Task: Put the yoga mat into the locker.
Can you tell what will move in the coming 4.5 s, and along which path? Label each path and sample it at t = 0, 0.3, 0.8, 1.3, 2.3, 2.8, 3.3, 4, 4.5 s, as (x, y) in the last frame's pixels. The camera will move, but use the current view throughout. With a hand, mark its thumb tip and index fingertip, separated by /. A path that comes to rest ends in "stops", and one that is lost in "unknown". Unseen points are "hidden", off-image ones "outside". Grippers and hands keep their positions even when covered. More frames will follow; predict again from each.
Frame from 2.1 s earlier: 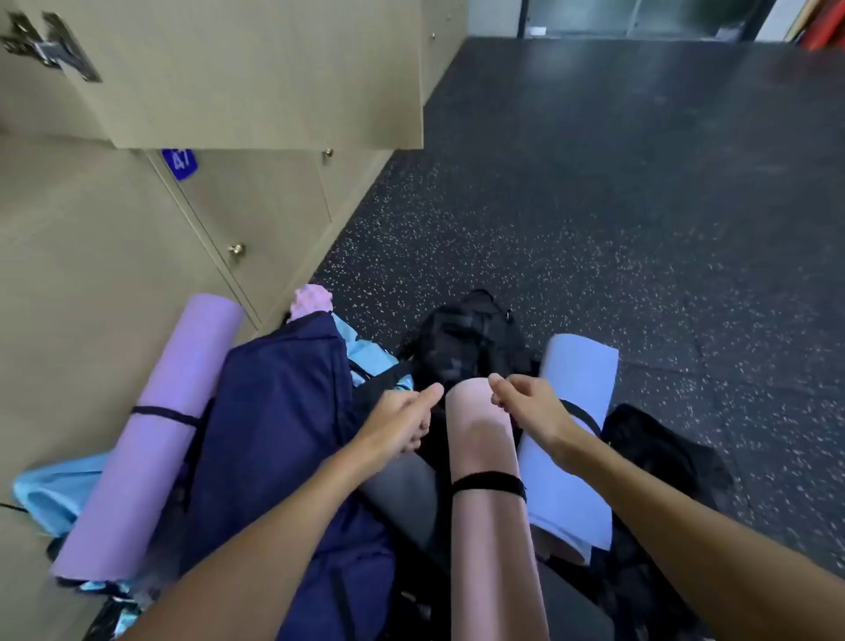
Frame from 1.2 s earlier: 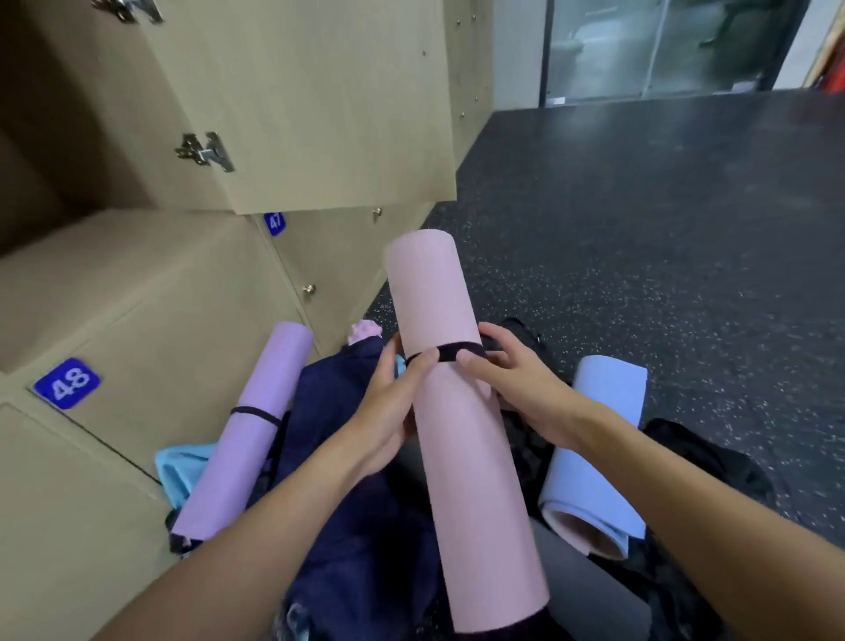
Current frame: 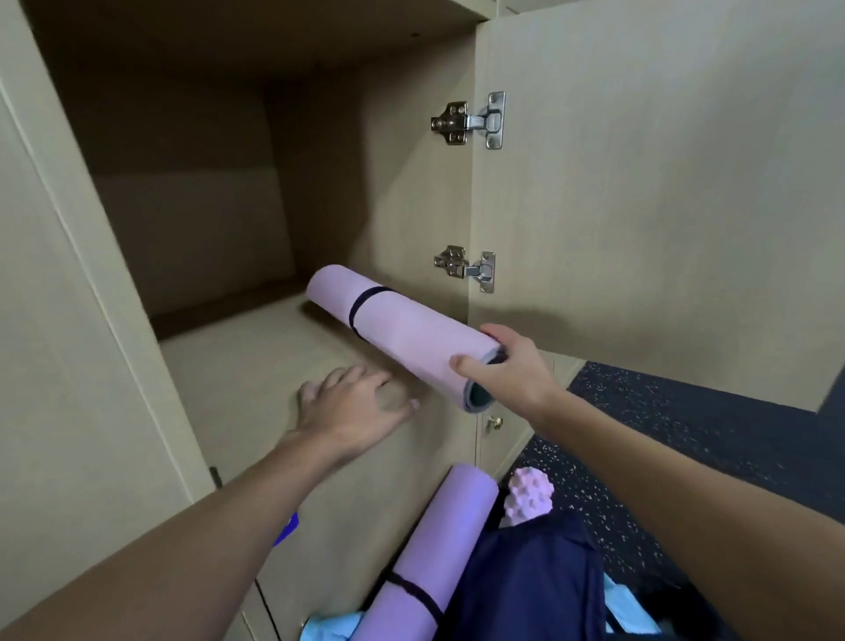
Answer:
pink rolled yoga mat: (399, 330) (372, 300) (354, 285) (339, 277) (370, 283) stops
purple rolled yoga mat: (425, 568) (425, 568) (425, 568) (425, 568) (425, 568) (410, 599) (406, 555) (434, 371) (365, 334)
left hand: (412, 393)/(392, 371) (404, 391)/(386, 363) (406, 391)/(386, 361) (405, 388)/(390, 360) (404, 387)/(388, 363) (419, 532)/(429, 497) (450, 533)/(415, 429) (450, 361)/(377, 308) (405, 348)/(336, 311)
right hand: (455, 359)/(469, 336) (420, 341)/(435, 305) (400, 319)/(413, 284) (376, 313)/(391, 279) (434, 357)/(443, 347) (455, 493)/(487, 472) (451, 428)/(482, 426) (444, 419)/(473, 342) (410, 408)/(424, 350)

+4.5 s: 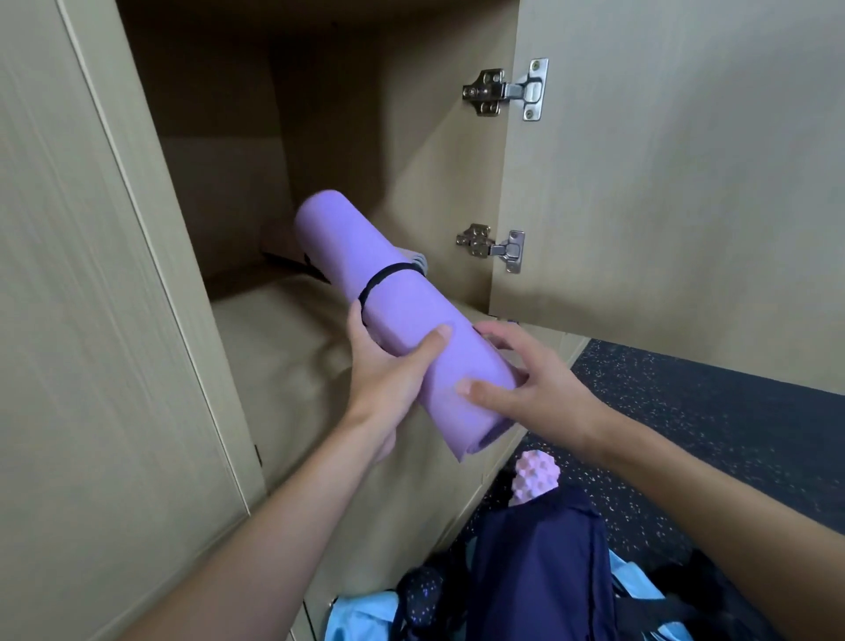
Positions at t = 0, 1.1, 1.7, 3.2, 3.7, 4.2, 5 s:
purple rolled yoga mat: (403, 311) (342, 274) (326, 266) (328, 274) stops
dark gray rolled yoga mat: hidden hidden hidden outside outside (683, 515) (401, 355)
left hand: (445, 326)/(367, 287) (386, 299)/(358, 279) (362, 291)/(337, 271) outside (699, 531)/(557, 408) (604, 426)/(491, 341) (431, 347)/(336, 315)
right hand: (456, 389)/(465, 328) (407, 349)/(422, 315) (405, 350)/(419, 313) outside outside/(675, 499) (607, 549)/(616, 425) (475, 429)/(478, 364)

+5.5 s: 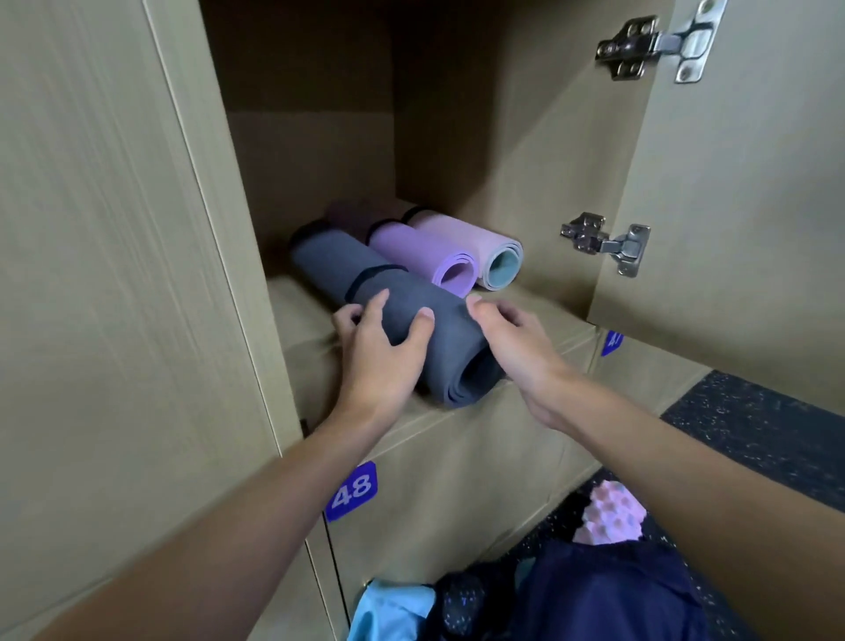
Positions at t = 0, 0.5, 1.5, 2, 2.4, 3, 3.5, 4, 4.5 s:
dark gray rolled yoga mat: (389, 301) (383, 292) (359, 260) stops
left hand: (423, 312)/(385, 289) (438, 337)/(405, 302) (391, 287)/(378, 256) (401, 284)/(380, 257) (496, 349)/(458, 325) outside outside outside outside
right hand: (467, 301)/(458, 325) (483, 309)/(471, 332) (461, 345)/(463, 308) (459, 344)/(465, 306) (502, 384)/(501, 342) outside outside outside outside

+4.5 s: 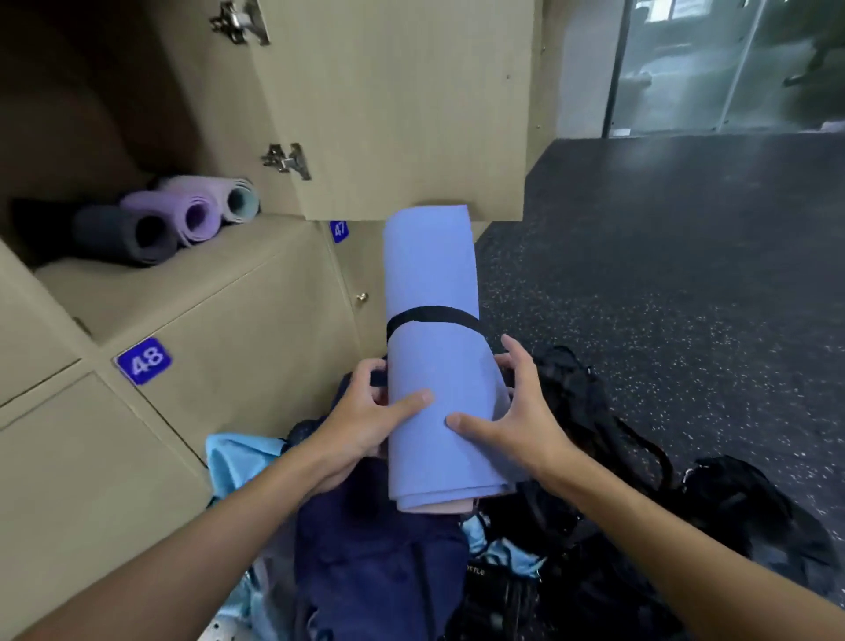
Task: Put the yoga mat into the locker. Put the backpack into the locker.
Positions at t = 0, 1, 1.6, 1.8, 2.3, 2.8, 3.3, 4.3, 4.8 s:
light blue rolled yoga mat: (438, 357) (91, 215) (56, 230) (62, 235) (52, 228) (41, 232) (24, 235) hidden hidden
navy blue backpack: (380, 549) (380, 549) (380, 549) (380, 549) (380, 549) (380, 549) (380, 549) (356, 450) (347, 446)
left hand: (436, 396)/(401, 360) (163, 258)/(117, 227) (142, 257)/(127, 236) (120, 259)/(115, 238) (114, 237)/(98, 237) (91, 248)/(67, 242) (90, 247)/(53, 235) (367, 450)/(344, 417) (361, 448)/(330, 416)
right hand: (445, 417)/(500, 335) (188, 257)/(199, 223) (148, 238)/(143, 254) (173, 260)/(176, 263) (174, 289)/(177, 262) (174, 287)/(177, 257) (168, 288)/(178, 261) (411, 476)/(444, 449) (415, 446)/(430, 409)

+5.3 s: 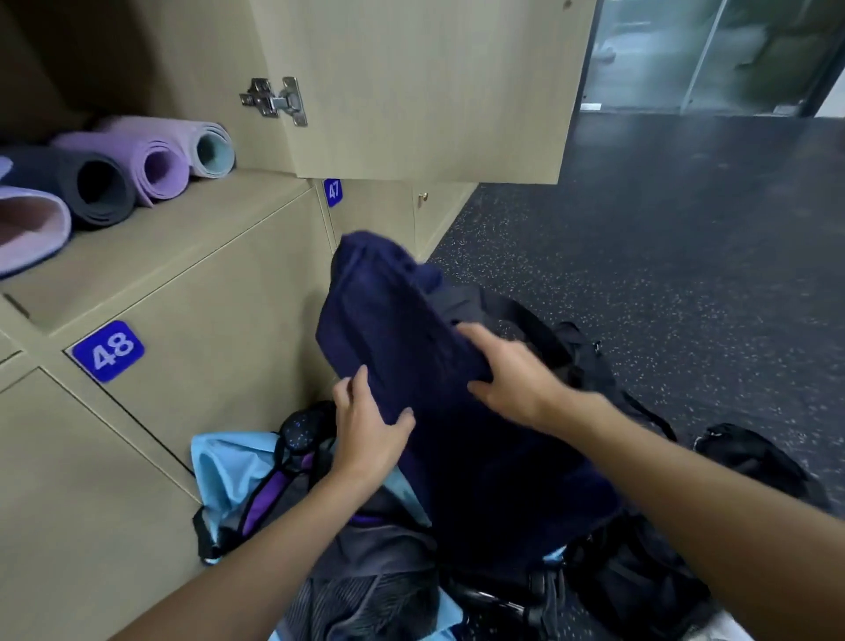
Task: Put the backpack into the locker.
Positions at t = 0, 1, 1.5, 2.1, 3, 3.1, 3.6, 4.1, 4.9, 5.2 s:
navy blue backpack: (462, 410) (450, 488) (441, 490) (433, 494) (435, 493) (435, 483) (425, 350) (280, 107) (104, 15) (90, 49)
left hand: (410, 409)/(365, 363) (439, 454)/(470, 392) (430, 481)/(455, 417) (426, 485)/(456, 419) (438, 475)/(462, 414) (437, 468)/(443, 418) (412, 343)/(407, 314) (249, 131)/(177, 7) (118, 64)/(34, 47) (127, 104)/(47, 90)
right hand: (472, 387)/(450, 329) (463, 476)/(525, 425) (450, 498)/(492, 432) (444, 502)/(470, 446) (455, 474)/(468, 467) (457, 467)/(468, 462) (443, 345)/(445, 312) (367, 112)/(341, 79) outside (103, 14)/(133, 27)

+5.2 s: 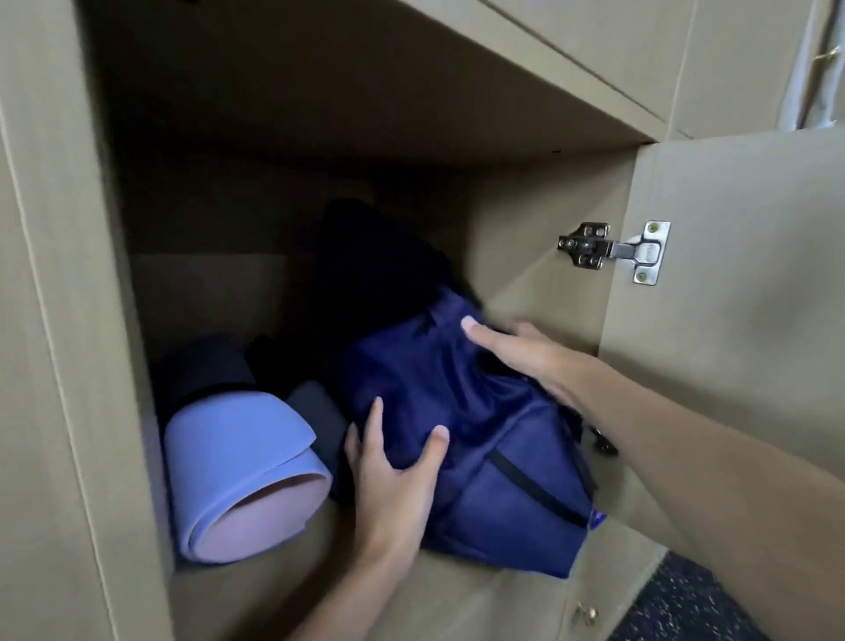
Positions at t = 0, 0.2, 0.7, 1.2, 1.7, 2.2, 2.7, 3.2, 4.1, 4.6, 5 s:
navy blue backpack: (449, 397) (432, 431) (419, 381) (386, 401) (370, 381) (367, 372) (361, 363) (392, 389) hidden hidden hidden
left hand: (443, 420)/(379, 382) (445, 435)/(380, 393) (431, 396)/(344, 353) (431, 425)/(365, 390) (421, 440)/(377, 394) (418, 441)/(373, 391) (414, 440)/(369, 394) (531, 575)/(521, 550) unknown
right hand: (458, 327)/(472, 330) (466, 428)/(489, 370) (456, 349)/(467, 287) (460, 443)/(469, 377) (446, 386)/(473, 340) (421, 397)/(458, 342) (404, 395)/(436, 344) (545, 569)/(557, 514) unknown

